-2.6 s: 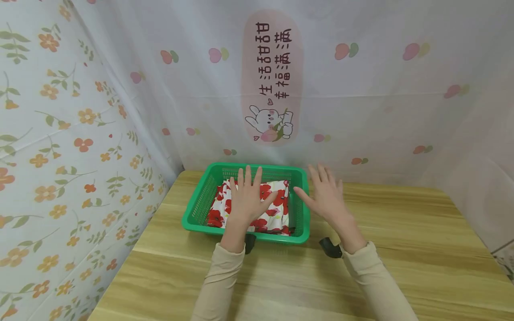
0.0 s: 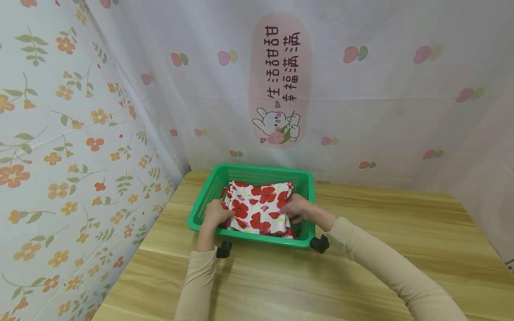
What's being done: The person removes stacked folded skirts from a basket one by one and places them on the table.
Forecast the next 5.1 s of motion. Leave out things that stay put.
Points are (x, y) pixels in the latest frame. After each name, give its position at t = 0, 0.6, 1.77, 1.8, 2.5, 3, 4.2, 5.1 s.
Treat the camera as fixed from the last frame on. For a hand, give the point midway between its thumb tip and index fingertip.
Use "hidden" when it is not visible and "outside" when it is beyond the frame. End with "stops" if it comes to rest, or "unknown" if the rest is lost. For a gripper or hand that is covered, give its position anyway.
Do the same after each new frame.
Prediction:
white skirt with red flowers: (258, 208) (259, 206) (283, 194) (285, 194) (310, 195) (331, 194) (376, 202) (385, 211)
left hand: (232, 214) (235, 208) (253, 192) (254, 191) (279, 190) (298, 190) (340, 200) (350, 208)
right hand: (285, 211) (285, 201) (316, 188) (317, 188) (345, 189) (367, 190) (422, 198) (428, 207)

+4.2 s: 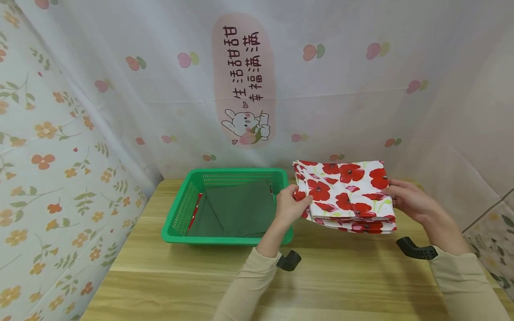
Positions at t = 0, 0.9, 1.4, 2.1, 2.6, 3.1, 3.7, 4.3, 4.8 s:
white skirt with red flowers: (344, 194) (353, 201) (354, 204) (350, 209) (349, 212) (346, 215) (343, 218) (340, 215) (338, 217)
left hand: (312, 195) (322, 202) (323, 205) (322, 210) (322, 214) (320, 218) (315, 221) (312, 219) (318, 213)
right hand: (385, 186) (392, 193) (388, 197) (384, 202) (381, 207) (377, 210) (376, 213) (376, 213) (377, 199)

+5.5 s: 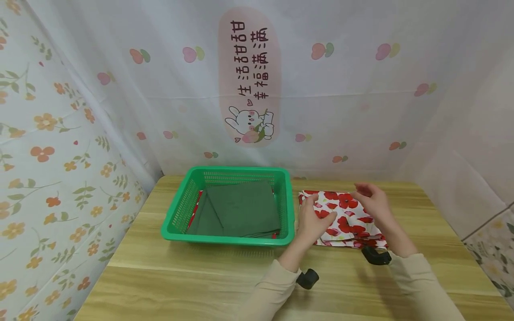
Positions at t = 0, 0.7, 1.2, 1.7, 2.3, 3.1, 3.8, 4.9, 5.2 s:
left hand: (330, 204) (310, 200) (292, 199) (272, 199) (252, 200) (219, 202) (201, 211) (204, 219) (203, 218)
right hand: (357, 188) (331, 183) (308, 182) (288, 184) (272, 186) (263, 179) (260, 187) (267, 190) (264, 191)

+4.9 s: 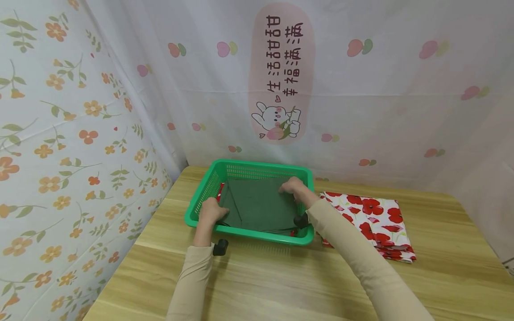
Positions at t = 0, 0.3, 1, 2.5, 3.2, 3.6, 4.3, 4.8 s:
dark green skirt: (256, 205) (257, 204) (256, 203) (253, 192) (252, 190) (247, 196) (239, 215) (233, 236)
left hand: (225, 211) (224, 210) (227, 209) (222, 194) (216, 192) (211, 199) (199, 217) (190, 238)
right hand: (288, 188) (286, 189) (285, 190) (283, 174) (283, 171) (280, 178) (275, 194) (267, 213)

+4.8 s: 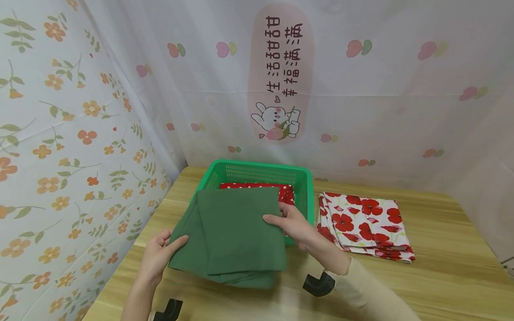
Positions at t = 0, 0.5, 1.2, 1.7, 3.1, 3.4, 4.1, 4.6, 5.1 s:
dark green skirt: (233, 236) (225, 259) (217, 280) (216, 286) (225, 288) stops
left hand: (189, 238) (182, 261) (175, 287) (175, 294) (181, 297) (180, 299) (182, 287) (196, 241) (211, 215)
right hand: (267, 214) (260, 236) (253, 259) (253, 270) (264, 285) (269, 291) (273, 280) (276, 245) (280, 221)

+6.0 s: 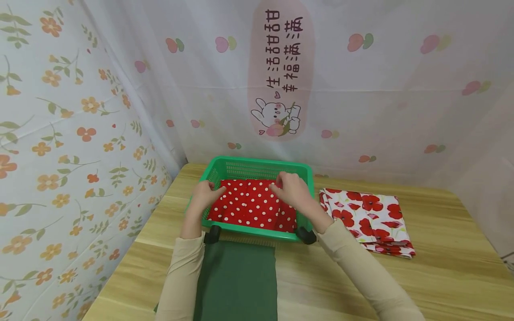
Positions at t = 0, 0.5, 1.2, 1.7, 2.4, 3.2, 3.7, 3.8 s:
red polka-dot skirt: (253, 204) (253, 204) (253, 204) (252, 203) (253, 203) (253, 202) (252, 195) (252, 193)
left hand: (221, 191) (226, 190) (225, 191) (228, 196) (228, 201) (228, 195) (225, 186) (225, 185)
right hand: (276, 186) (279, 183) (280, 189) (282, 194) (281, 191) (282, 190) (284, 178) (285, 176)

